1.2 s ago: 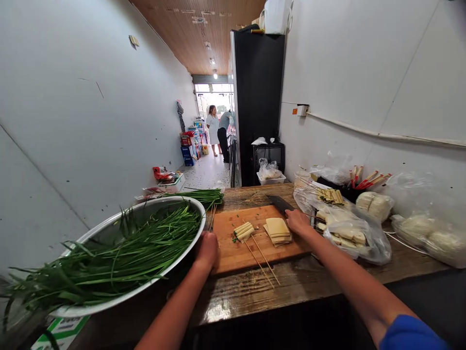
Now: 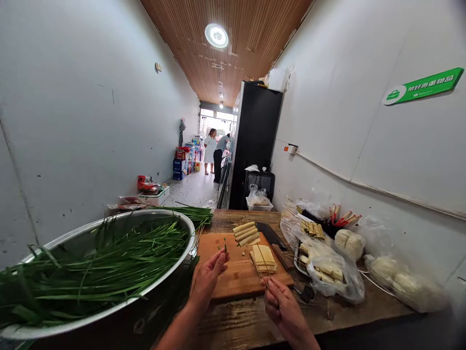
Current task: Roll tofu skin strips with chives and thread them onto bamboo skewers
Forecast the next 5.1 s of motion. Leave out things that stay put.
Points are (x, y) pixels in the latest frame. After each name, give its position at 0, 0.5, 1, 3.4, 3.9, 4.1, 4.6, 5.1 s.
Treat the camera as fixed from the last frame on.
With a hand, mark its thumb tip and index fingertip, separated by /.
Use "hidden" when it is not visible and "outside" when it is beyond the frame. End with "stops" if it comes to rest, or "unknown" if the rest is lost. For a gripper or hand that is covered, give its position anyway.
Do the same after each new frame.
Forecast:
tofu skin rolls on bamboo skewers: (246, 234) (245, 245) (247, 252) (322, 215) (319, 220) (319, 227) stops
left hand: (225, 256)/(228, 251) (241, 259)/(240, 246) (241, 247)/(243, 245) unknown
right hand: (269, 282)/(262, 285) (259, 314)/(248, 322) (245, 331)/(235, 346) (299, 206)/(298, 206) (298, 202)/(300, 202) (292, 206)/(295, 205) (264, 231)/(261, 234) (267, 264)/(261, 263)

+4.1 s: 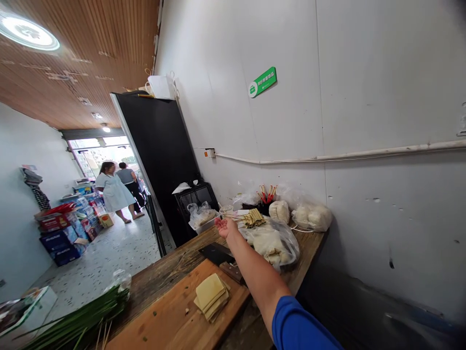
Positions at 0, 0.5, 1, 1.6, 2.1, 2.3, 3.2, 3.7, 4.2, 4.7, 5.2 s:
square tofu skin sheet: (210, 292) (210, 292) (210, 292) (209, 302) (208, 296) (208, 294) outside stops
right hand: (223, 219)/(224, 218) (185, 287)/(183, 294) (217, 312)/(212, 315) (215, 298)/(215, 301) (214, 293)/(216, 298) (208, 289)/(209, 289) outside outside outside outside outside

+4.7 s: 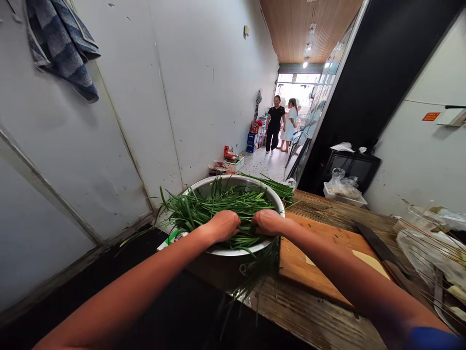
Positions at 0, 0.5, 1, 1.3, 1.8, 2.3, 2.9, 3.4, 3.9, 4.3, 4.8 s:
small bunch of green chives: (246, 229) (249, 215) (254, 205) (260, 194) (264, 196) (268, 181) (292, 190) (292, 198) (291, 202) (290, 202) (284, 205)
left hand: (237, 231)/(235, 231) (247, 220)/(247, 219) (253, 214)/(252, 217) (256, 201)/(256, 206) (262, 202)/(262, 206) (258, 184)/(260, 186) (288, 198)/(285, 205) (293, 204)/(286, 210) (293, 205)/(285, 213) (292, 206)/(284, 213) (287, 211)/(277, 216)
right hand: (258, 231)/(257, 228) (255, 217)/(254, 217) (261, 210)/(255, 209) (276, 199)/(272, 180) (271, 201)/(264, 195) (278, 191)/(275, 180) (306, 194)/(301, 182) (303, 198)/(296, 194) (299, 199)/(298, 202) (304, 208)/(295, 187) (292, 209)/(289, 211)

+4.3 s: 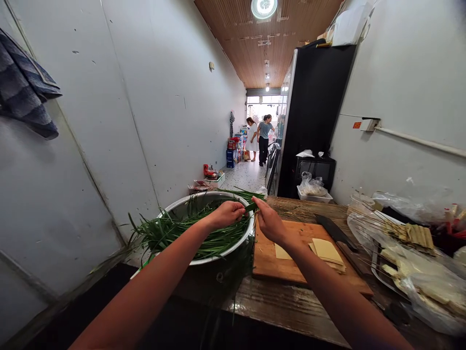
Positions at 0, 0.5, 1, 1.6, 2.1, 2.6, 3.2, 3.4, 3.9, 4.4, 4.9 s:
small bunch of green chives: (249, 208) (245, 211) (228, 211) (220, 216) (226, 215) (268, 215) (311, 227) (306, 230) (299, 247) hidden hidden
left hand: (249, 211)/(246, 218) (246, 216)/(241, 222) (227, 219)/(223, 225) (210, 227)/(218, 218) (223, 220)/(225, 223) (266, 215)/(266, 216) (304, 222)/(303, 224) (305, 226)/(305, 226) (306, 234)/(307, 241) (301, 241)/(296, 246) (292, 246)/(293, 246)
right hand: (261, 211)/(252, 195) (252, 213)/(251, 216) (234, 221)/(233, 218) (224, 221)/(223, 215) (226, 221)/(229, 221) (268, 221)/(275, 224) (308, 224)/(309, 228) (304, 222)/(308, 226) (303, 230)/(301, 234) (299, 243)/(291, 234) (294, 246)/(292, 248)

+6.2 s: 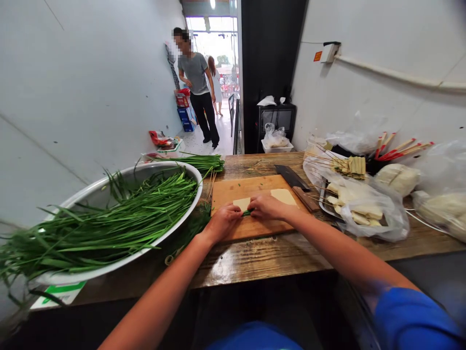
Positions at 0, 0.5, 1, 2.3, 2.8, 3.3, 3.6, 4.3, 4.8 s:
left hand: (243, 216)/(247, 222) (245, 217)/(247, 222) (242, 217)/(240, 220) (240, 210)/(241, 208) (241, 212)/(241, 214) stops

